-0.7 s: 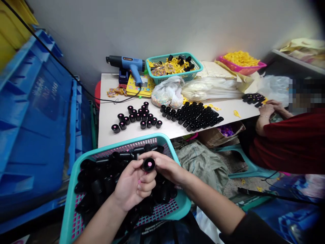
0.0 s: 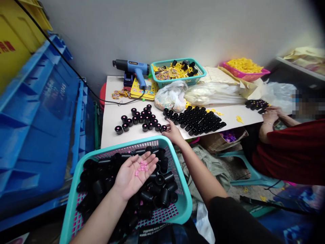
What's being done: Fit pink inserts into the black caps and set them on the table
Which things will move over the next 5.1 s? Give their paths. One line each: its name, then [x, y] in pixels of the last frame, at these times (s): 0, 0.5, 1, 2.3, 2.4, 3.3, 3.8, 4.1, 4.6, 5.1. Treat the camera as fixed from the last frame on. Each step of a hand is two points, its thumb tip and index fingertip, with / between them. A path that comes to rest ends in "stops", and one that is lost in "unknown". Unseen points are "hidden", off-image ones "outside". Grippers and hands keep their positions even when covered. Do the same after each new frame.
black cap: hidden hidden hidden [156, 167] [157, 165] [161, 146] [160, 122] stops
handful of pink inserts: [142, 167] [142, 167] hidden hidden hidden hidden [135, 164] [137, 164] [139, 165] hidden
left hand: [141, 158]/[148, 153] [139, 154]/[151, 148] [157, 152]/[155, 154] [159, 168]/[160, 157] [158, 167]/[160, 155] [157, 163]/[153, 148] [135, 150]/[146, 147] [133, 149]/[148, 145] [138, 148]/[153, 146] [150, 148]/[151, 151]
right hand: [165, 133]/[166, 121] [149, 163]/[147, 161] [176, 139]/[174, 136] [157, 166]/[154, 158] [161, 164]/[154, 157] [161, 149]/[159, 139] [167, 117]/[163, 123] [147, 155]/[145, 156] [146, 163]/[144, 163] [173, 142]/[174, 137]

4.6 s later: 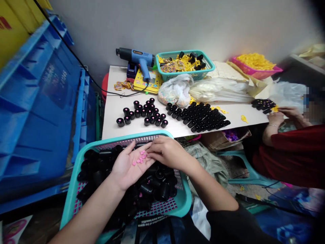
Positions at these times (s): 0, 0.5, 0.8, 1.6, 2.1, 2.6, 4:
black cap: hidden [148, 151] [148, 153] [149, 160] [152, 161] [154, 163] [167, 120]
left hand: [140, 141]/[156, 140] [152, 142]/[153, 145] [163, 148]/[155, 149] [156, 161]/[147, 161] [153, 160]/[146, 163] [157, 161]/[152, 161] [135, 139]/[149, 138]
right hand: [148, 156]/[146, 156] [177, 136]/[178, 132] [176, 142]/[177, 138] [160, 154]/[160, 152] [157, 162]/[158, 152] [158, 163]/[149, 156] unknown

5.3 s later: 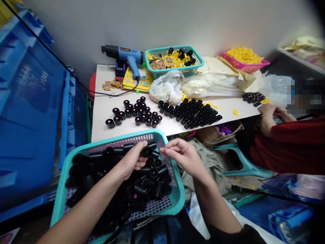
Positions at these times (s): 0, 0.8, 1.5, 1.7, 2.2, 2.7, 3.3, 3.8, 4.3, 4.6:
black cap: [146, 151] [144, 162] [142, 163] [127, 158] [128, 117] hidden hidden hidden hidden hidden
handful of pink inserts: hidden hidden hidden hidden [112, 159] [123, 160] hidden hidden hidden hidden
left hand: [147, 143]/[148, 157] [143, 150]/[145, 160] [139, 150]/[142, 163] [124, 144]/[128, 160] [105, 142]/[122, 139] [121, 140]/[133, 141] [155, 175]/[155, 169] [152, 171]/[143, 174] [159, 172]/[148, 171] [156, 171]/[146, 170]
right hand: [165, 152]/[165, 149] [144, 165]/[139, 150] [137, 166]/[131, 154] [125, 171]/[118, 154] [126, 122]/[124, 115] [128, 152]/[126, 152] [164, 159]/[163, 156] [151, 174]/[151, 172] [150, 177]/[147, 172] [150, 171]/[145, 169]

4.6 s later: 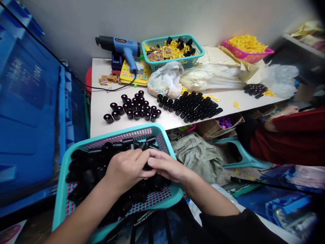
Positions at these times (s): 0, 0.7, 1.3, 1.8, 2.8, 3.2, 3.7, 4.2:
black cap: [148, 165] [140, 159] [161, 116] [159, 118] stops
black cap: hidden hidden hidden hidden [142, 146] [144, 153] stops
left hand: [154, 164]/[144, 163] [146, 158]/[136, 158] [120, 134]/[138, 134] [122, 134]/[144, 137] [137, 146]/[136, 160] [140, 151]/[135, 165] [144, 153]/[138, 168] [144, 152]/[138, 168]
right hand: [148, 163]/[143, 161] [144, 168]/[139, 146] [159, 118]/[163, 111] [132, 153]/[131, 153] [148, 156]/[144, 155] [148, 156]/[148, 149] [148, 158]/[140, 143] [149, 158]/[140, 143]

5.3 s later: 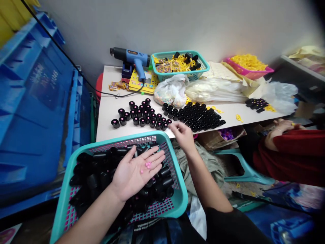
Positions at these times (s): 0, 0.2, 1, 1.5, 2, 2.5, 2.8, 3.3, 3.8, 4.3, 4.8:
black cap: hidden hidden [160, 164] [157, 166] [156, 165] [162, 168] [162, 167] [154, 160] [132, 125] stops
handful of pink inserts: [147, 166] [146, 166] hidden hidden hidden hidden hidden hidden hidden [134, 156] [131, 168]
left hand: [140, 147]/[157, 148] [140, 147]/[158, 145] [160, 169]/[165, 162] [158, 171]/[160, 163] [154, 168]/[157, 159] [159, 171]/[163, 159] [158, 171]/[161, 159] [152, 164]/[154, 152] [134, 130]/[132, 122] [132, 136]/[150, 138] [133, 141]/[153, 146]
right hand: [169, 125]/[167, 128] [149, 171]/[145, 169] [171, 156]/[171, 153] [160, 168]/[159, 166] [159, 169]/[161, 169] [160, 168]/[157, 162] [169, 164]/[157, 161] [158, 161]/[148, 151] [161, 139]/[156, 135] [140, 149]/[136, 147] [140, 162]/[141, 164]

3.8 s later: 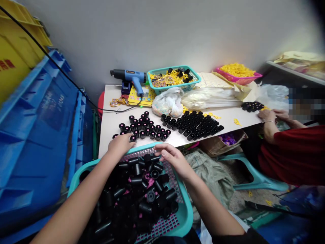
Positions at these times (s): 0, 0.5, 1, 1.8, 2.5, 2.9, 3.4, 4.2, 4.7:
black cap: hidden hidden hidden [139, 188] [146, 197] [152, 198] [173, 144] [171, 138] [168, 141]
handful of pink inserts: hidden [136, 171] [133, 184] [135, 197] [136, 210] [136, 206] [136, 203] [138, 189] [139, 188]
left hand: [136, 143]/[134, 136] [133, 151]/[151, 152] [134, 156]/[154, 159] [133, 186]/[143, 185] [142, 189]/[149, 193] [145, 189]/[152, 194] [140, 175]/[152, 176] [131, 168]/[148, 163] [131, 164]/[150, 160]
right hand: [161, 152]/[156, 148] [142, 164]/[137, 162] [142, 177]/[144, 179] [155, 184]/[153, 183] [150, 200]/[138, 183] [157, 197]/[142, 187] [170, 149]/[174, 138] [170, 140]/[171, 135] [153, 177]/[148, 176]

